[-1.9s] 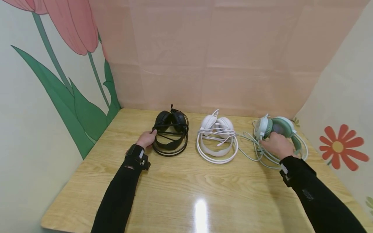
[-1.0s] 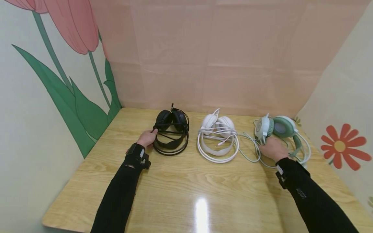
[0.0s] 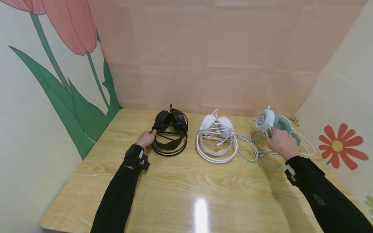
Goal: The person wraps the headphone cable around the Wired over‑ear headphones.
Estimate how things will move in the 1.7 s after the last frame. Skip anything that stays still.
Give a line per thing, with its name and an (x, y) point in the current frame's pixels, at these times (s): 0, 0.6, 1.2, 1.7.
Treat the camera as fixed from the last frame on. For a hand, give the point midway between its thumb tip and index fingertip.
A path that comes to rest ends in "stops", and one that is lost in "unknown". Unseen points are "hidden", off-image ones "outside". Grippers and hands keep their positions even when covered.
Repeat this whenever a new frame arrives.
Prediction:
mint green wired over-ear headphones: (276, 127) (262, 111) (244, 106) hidden
right hand: (278, 136) (268, 123) (253, 119) unknown

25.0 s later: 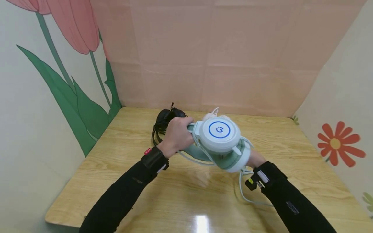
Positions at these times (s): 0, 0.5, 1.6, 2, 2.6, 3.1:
mint green wired over-ear headphones: (218, 142) (207, 131) (199, 130) (194, 128) (185, 125) hidden
left hand: (206, 129) (197, 123) (188, 123) (183, 121) (176, 119) unknown
right hand: (239, 147) (232, 153) (230, 163) (237, 162) (242, 167) unknown

